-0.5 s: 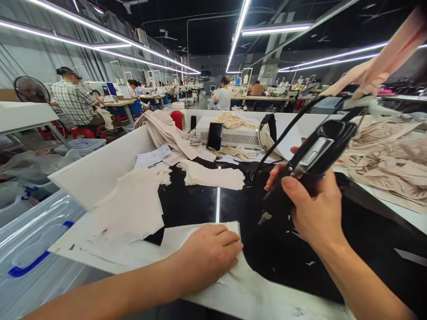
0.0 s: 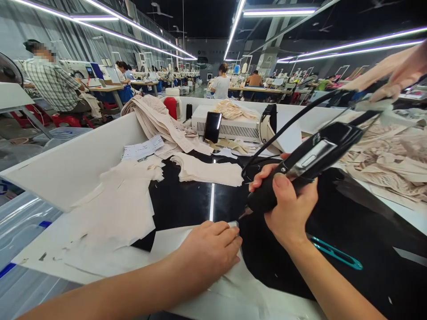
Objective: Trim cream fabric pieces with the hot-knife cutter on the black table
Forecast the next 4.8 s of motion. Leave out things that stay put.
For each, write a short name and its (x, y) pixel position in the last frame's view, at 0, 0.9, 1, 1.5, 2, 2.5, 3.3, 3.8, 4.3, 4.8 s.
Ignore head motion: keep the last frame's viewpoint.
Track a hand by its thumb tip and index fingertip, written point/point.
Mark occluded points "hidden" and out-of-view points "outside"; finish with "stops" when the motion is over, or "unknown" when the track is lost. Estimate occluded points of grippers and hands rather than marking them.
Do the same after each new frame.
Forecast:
black hot-knife cutter: (307, 164) (311, 165) (310, 164) (308, 164) (310, 163) (309, 165) (297, 165) (298, 166) (349, 186) (358, 194)
cream fabric piece: (223, 276) (223, 281) (223, 280) (222, 281) (223, 281) (222, 282) (221, 283) (219, 282) (182, 256) (175, 233)
left hand: (240, 254)/(239, 241) (241, 256)/(240, 240) (241, 255)/(240, 239) (241, 253)/(237, 239) (241, 254)/(236, 239) (240, 252)/(237, 239) (240, 253)/(235, 238) (237, 250)/(234, 241) (219, 245)/(221, 229) (219, 248)/(226, 240)
right hand: (270, 170)/(281, 163) (269, 175)/(280, 166) (269, 175)/(279, 169) (268, 174)/(278, 170) (271, 173)/(282, 172) (269, 175)/(281, 172) (260, 177)/(271, 165) (261, 175)/(274, 165) (297, 193)/(305, 185) (302, 205)/(311, 182)

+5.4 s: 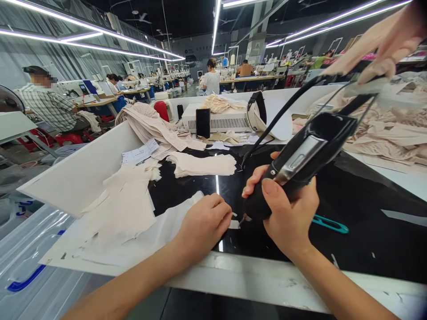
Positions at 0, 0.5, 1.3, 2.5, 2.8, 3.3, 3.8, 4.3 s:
black hot-knife cutter: (302, 162) (301, 162) (299, 158) (308, 163) (304, 163) (279, 156) (295, 157) (295, 158)
left hand: (228, 210)/(227, 221) (228, 224)/(225, 231) (232, 223)/(228, 231) (220, 222)/(219, 228) (222, 222)/(220, 228) stops
right hand: (257, 175)/(269, 170) (259, 176)/(271, 170) (259, 168)/(271, 165) (264, 178)/(279, 167) (262, 173)/(281, 158) (244, 166)/(263, 153) (253, 165)/(274, 152) (253, 167)/(273, 154)

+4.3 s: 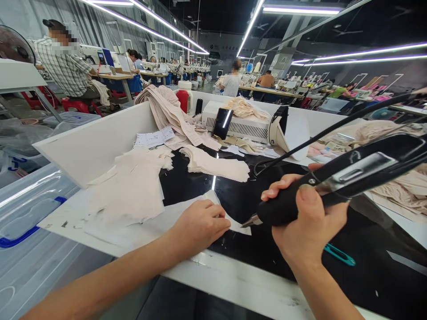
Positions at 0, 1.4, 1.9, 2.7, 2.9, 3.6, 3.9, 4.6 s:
black hot-knife cutter: (342, 180) (329, 164) (308, 165) (296, 163) (294, 163) (295, 163) (301, 162) (294, 163)
cream fabric piece: (184, 216) (212, 220) (205, 236) (201, 237) stops
left hand: (228, 225)/(225, 229) (203, 224)/(208, 227) (223, 220)/(233, 208) (219, 225)/(226, 211) (217, 224)/(227, 208) (218, 227)/(230, 209) stops
right hand: (290, 178)/(309, 170) (292, 165)/(301, 168) (280, 165)/(286, 171) (268, 165)/(275, 169) (265, 165)/(273, 169) (266, 164)/(273, 169) (271, 163)/(280, 170) (265, 163)/(274, 168)

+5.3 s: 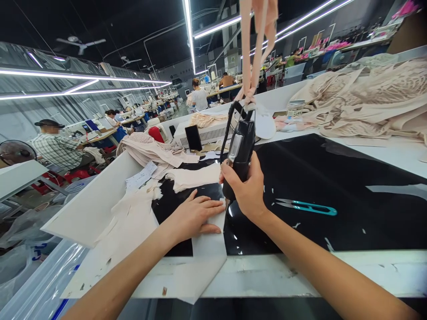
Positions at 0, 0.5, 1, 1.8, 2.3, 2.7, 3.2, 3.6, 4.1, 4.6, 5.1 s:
black hot-knife cutter: (240, 155) (237, 157) (239, 160) (246, 162) (248, 153) (246, 162) (259, 163) (268, 172) (239, 157) (223, 158) (227, 158)
cream fabric piece: (209, 252) (210, 252) (211, 252) (211, 250) (213, 250) (211, 241) (214, 244) (214, 250) (216, 251) stops
left hand: (222, 234)/(226, 210) (223, 234)/(226, 211) (224, 234)/(225, 213) (221, 229)/(225, 208) (219, 238)/(223, 239) (203, 238)/(218, 242) (212, 216)/(220, 218) (212, 226)/(218, 226) (210, 229)/(218, 228) stops
right hand: (217, 164)/(231, 162) (217, 166)/(229, 164) (215, 171)/(229, 170) (222, 172)/(233, 171) (220, 169)/(237, 158) (216, 174)/(233, 166) (227, 180)/(244, 166) (236, 186)/(254, 169) (214, 171)/(229, 159) (203, 170)/(218, 168) (205, 169)/(221, 164)

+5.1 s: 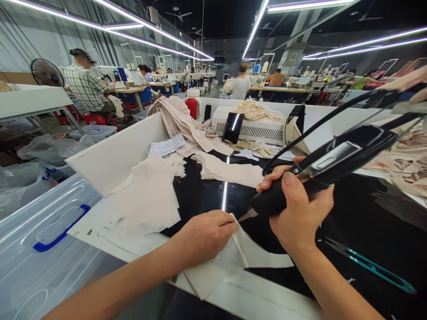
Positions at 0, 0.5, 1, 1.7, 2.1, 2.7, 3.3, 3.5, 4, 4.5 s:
black hot-knife cutter: (319, 168) (310, 168) (325, 177) (355, 187) (330, 186) (321, 186) (384, 202) (387, 205) (362, 197) (344, 190)
cream fabric piece: (225, 256) (225, 256) (227, 257) (238, 265) (242, 267) (243, 268) (228, 247) (226, 246) (222, 245) (218, 243)
left hand: (228, 230)/(237, 231) (230, 231)/(237, 232) (230, 231)/(237, 233) (242, 243)/(240, 245) (239, 246)/(243, 243) (238, 247)/(243, 245) (247, 247)/(248, 247) (248, 250)/(249, 250) (241, 248)/(248, 251) (242, 248)/(248, 247)
right hand: (276, 169)/(292, 170) (271, 170)/(286, 167) (280, 178)/(296, 171) (305, 185)/(314, 183) (283, 184)/(300, 183) (278, 185)/(295, 186) (316, 201)/(340, 192) (324, 202)/(338, 195) (308, 194)/(319, 193) (295, 189)/(307, 188)

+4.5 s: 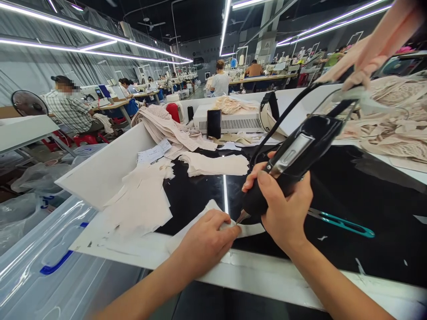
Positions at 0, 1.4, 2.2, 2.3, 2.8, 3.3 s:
black hot-knife cutter: (294, 162) (327, 136) hidden hidden hidden hidden
cream fabric piece: (202, 228) (207, 241) (211, 162) (208, 163) (202, 167) (202, 167)
left hand: (232, 232)/(239, 230) (225, 203)/(225, 204) (198, 155)/(201, 153) (204, 158)/(202, 157) (168, 161)/(168, 161) (150, 179)/(146, 175)
right hand: (254, 168)/(268, 166) (252, 227)/(256, 207) (225, 154)/(224, 154) unknown

